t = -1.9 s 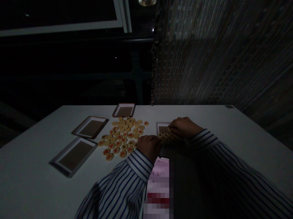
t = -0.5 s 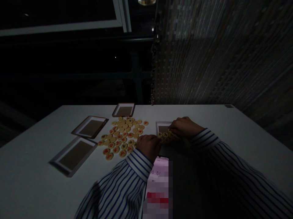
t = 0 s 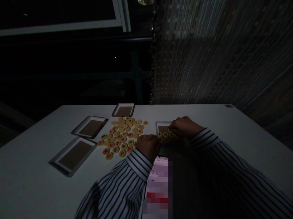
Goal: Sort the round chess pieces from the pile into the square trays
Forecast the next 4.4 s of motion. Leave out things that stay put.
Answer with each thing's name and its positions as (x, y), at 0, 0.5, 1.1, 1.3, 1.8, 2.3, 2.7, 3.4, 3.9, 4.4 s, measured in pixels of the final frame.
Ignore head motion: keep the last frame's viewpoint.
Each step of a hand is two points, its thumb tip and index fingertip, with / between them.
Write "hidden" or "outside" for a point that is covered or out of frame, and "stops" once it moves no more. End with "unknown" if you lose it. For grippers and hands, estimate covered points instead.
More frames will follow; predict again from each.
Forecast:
left hand: (160, 143)/(160, 141) (160, 143)/(160, 141) (160, 143)/(161, 141) (160, 143)/(160, 141) (160, 143)/(161, 141) (156, 136)/(157, 134) (137, 127)/(138, 124) (101, 126)/(103, 124) (100, 135)/(103, 130) (104, 138)/(104, 133)
right hand: (173, 130)/(171, 131) (175, 127)/(171, 127) (172, 131)/(169, 130) (173, 131)/(170, 131) (173, 129)/(170, 128) (175, 118)/(172, 118) (175, 117)/(171, 115) (157, 119)/(153, 116) (120, 123)/(119, 122) (116, 132)/(114, 131)

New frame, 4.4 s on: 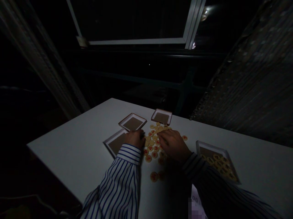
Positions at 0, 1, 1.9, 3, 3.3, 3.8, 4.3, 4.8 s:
round wooden chess piece with dark character: hidden (146, 128) (152, 128) (179, 138) (193, 141) (202, 143) (202, 145) (200, 144)
left hand: (144, 138)/(143, 133) (147, 130)/(146, 123) (153, 131)/(151, 124) (180, 143)/(178, 134) (193, 145)/(192, 135) (204, 148)/(202, 139) (203, 148)/(199, 144) (199, 144)/(196, 143)
right hand: (161, 138)/(156, 136) (161, 139)/(156, 137) (167, 133)/(163, 130) (203, 139)/(195, 135) (204, 142)/(197, 140) (208, 142)/(202, 141) (208, 145)/(199, 144) (202, 150)/(197, 142)

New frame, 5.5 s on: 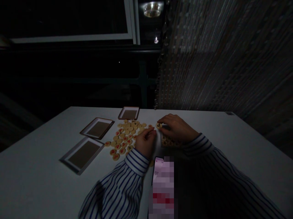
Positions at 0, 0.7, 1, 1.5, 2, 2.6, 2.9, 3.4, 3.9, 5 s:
round wooden chess piece with dark character: (159, 125) (170, 125) (169, 128) (168, 131) (168, 132) stops
left hand: (156, 132)/(155, 128) (162, 145)/(162, 137) (163, 147)/(163, 138) (162, 146)/(163, 140) (162, 146)/(164, 140) (163, 146)/(163, 140) (163, 146)/(164, 140) (163, 146)/(164, 140) (154, 133)/(155, 130) (117, 123)/(117, 122)
right hand: (160, 130)/(157, 124) (170, 127)/(168, 123) (169, 130)/(168, 127) (169, 133)/(167, 131) (170, 133)/(167, 132) (171, 134)/(168, 133) (172, 134)/(168, 133) (172, 134)/(168, 133) (170, 127)/(169, 127) (167, 120)/(165, 118)

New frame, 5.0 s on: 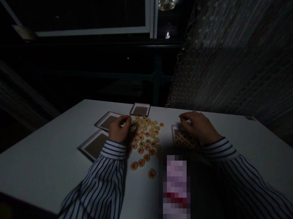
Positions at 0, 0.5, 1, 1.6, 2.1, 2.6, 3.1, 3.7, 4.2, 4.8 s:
round wooden chess piece with dark character: hidden hidden hidden hidden (140, 121) (139, 122) (139, 121) (139, 121) (153, 113) (154, 117)
left hand: (131, 119)/(130, 118) (135, 125)/(134, 120) (133, 124)/(133, 120) (135, 126)/(136, 121) (139, 127)/(139, 121) (140, 125)/(139, 121) (140, 124)/(140, 120) (139, 122)/(139, 120) (134, 121)/(134, 120) (133, 121)/(134, 120)
right hand: (182, 120)/(179, 118) (159, 116)/(158, 114) (142, 127)/(144, 126) (143, 127)/(143, 127) (140, 122)/(141, 122) (140, 121)/(141, 122) (142, 119)/(141, 119) (141, 124)/(138, 119) (152, 114)/(154, 113) (153, 117)/(154, 115)

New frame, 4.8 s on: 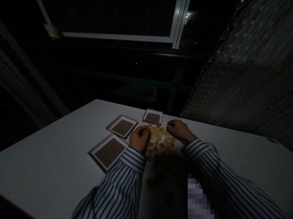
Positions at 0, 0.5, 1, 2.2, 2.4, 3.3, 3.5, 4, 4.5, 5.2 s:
round wooden chess piece with red character: hidden hidden hidden hidden hidden (170, 128) (169, 126) (168, 126) (164, 134) (159, 134)
left hand: (150, 129)/(149, 128) (150, 129)/(149, 128) (149, 129)/(149, 128) (151, 132)/(151, 130) (151, 132)/(152, 130) (152, 133)/(152, 131) (152, 134)/(153, 132) (154, 134)/(154, 132) (157, 136)/(157, 132) (159, 134)/(157, 133)
right hand: (168, 127)/(167, 125) (162, 131)/(161, 130) (163, 124)/(163, 124) (171, 134)/(168, 130) (171, 134)/(167, 131) (171, 131)/(169, 127) (171, 128)/(167, 126) (170, 126)/(165, 126) (165, 131)/(162, 136) (162, 136)/(157, 130)

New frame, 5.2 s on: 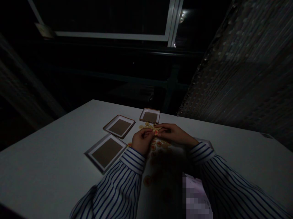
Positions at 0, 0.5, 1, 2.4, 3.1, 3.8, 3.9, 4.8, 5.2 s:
round wooden chess piece with red character: (156, 133) (163, 125) (169, 130) hidden hidden hidden hidden hidden hidden
round wooden chess piece with red character: hidden hidden hidden (139, 124) (140, 131) (140, 136) hidden hidden hidden
left hand: (156, 132)/(154, 132) (148, 129)/(147, 128) (143, 129)/(143, 128) (139, 124)/(139, 123) (135, 130)/(135, 127) (138, 133)/(138, 132) (141, 134)/(141, 133) (145, 134)/(145, 134) (147, 133)/(147, 135)
right hand: (158, 135)/(153, 129) (162, 128)/(161, 124) (168, 131)/(168, 129) (167, 126)/(165, 124) (160, 126)/(158, 124) (161, 126)/(158, 124) (161, 126)/(158, 124) (160, 134)/(157, 133) (160, 135)/(158, 134)

